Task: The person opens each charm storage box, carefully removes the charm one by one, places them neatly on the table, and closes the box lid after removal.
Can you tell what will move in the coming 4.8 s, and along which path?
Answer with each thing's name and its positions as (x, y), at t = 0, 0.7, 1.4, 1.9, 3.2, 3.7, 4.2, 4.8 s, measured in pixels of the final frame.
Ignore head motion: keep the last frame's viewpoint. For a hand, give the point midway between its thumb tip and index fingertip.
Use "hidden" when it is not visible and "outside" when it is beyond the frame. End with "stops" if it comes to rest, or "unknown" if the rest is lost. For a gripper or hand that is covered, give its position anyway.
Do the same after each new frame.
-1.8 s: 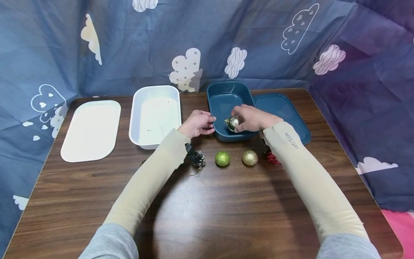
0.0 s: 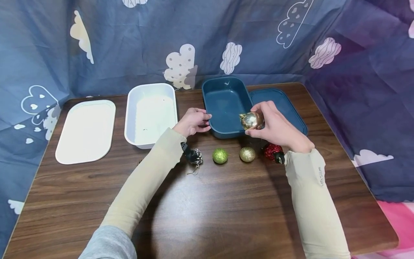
shiny pale gold ball ornament: (252, 121) (270, 125) (296, 135) (298, 144) (299, 153) stops
right hand: (257, 122) (276, 125) (300, 135) (304, 144) (304, 150) (304, 149) (306, 147) (307, 148)

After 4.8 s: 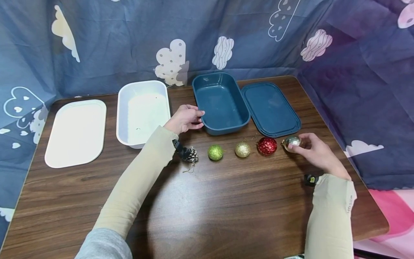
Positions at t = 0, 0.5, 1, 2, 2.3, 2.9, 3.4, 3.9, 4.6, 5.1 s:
teal box lid: (270, 109) (270, 109) (270, 109) (270, 109) (270, 110) (271, 110) (274, 107) (277, 101) (277, 98) (274, 87)
right hand: (301, 142) (303, 142) (309, 133) (308, 129) (308, 129) (306, 130) (310, 120) (310, 108) (309, 104) (307, 99)

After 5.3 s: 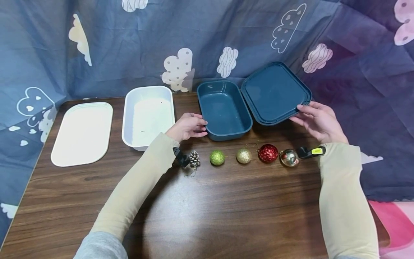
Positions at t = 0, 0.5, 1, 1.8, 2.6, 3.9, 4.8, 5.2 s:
teal box lid: (276, 94) (271, 91) (266, 87) (252, 89) (229, 93) (225, 106) stops
left hand: (212, 121) (212, 121) (212, 121) (210, 115) (210, 115) (207, 112) (211, 116) (210, 116)
right hand: (305, 105) (298, 102) (289, 101) (271, 103) (237, 114) (222, 133) stops

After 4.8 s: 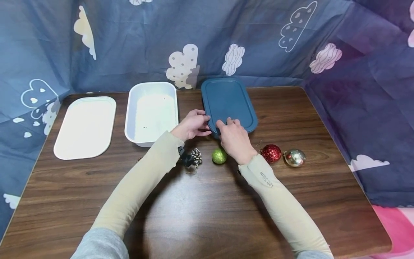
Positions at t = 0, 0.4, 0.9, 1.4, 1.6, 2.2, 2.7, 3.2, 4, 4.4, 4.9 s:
white box lid: (85, 127) (85, 127) (85, 127) (85, 127) (85, 127) (85, 127) (85, 127) (84, 126) (83, 121) (84, 119) (84, 115)
left hand: (215, 115) (214, 115) (201, 103) (133, 115) (103, 125) (57, 146) (63, 155) (66, 150) (75, 137) (77, 135) (78, 129)
right hand: (227, 133) (224, 133) (223, 132) (223, 131) (220, 127) (188, 118) (181, 125) stops

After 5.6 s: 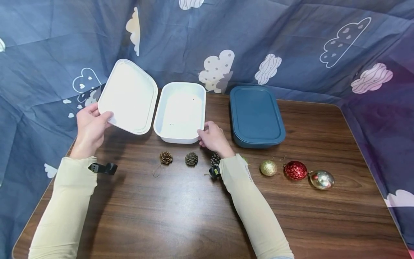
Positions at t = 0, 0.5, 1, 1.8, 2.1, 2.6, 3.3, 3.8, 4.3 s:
white box lid: (129, 98) (134, 92) (140, 90) (151, 89) (157, 90) (172, 94) (177, 106) (178, 109) hidden
left hand: (118, 109) (122, 102) (130, 98) (150, 96) (159, 99) (181, 111) (197, 125) (199, 129) unknown

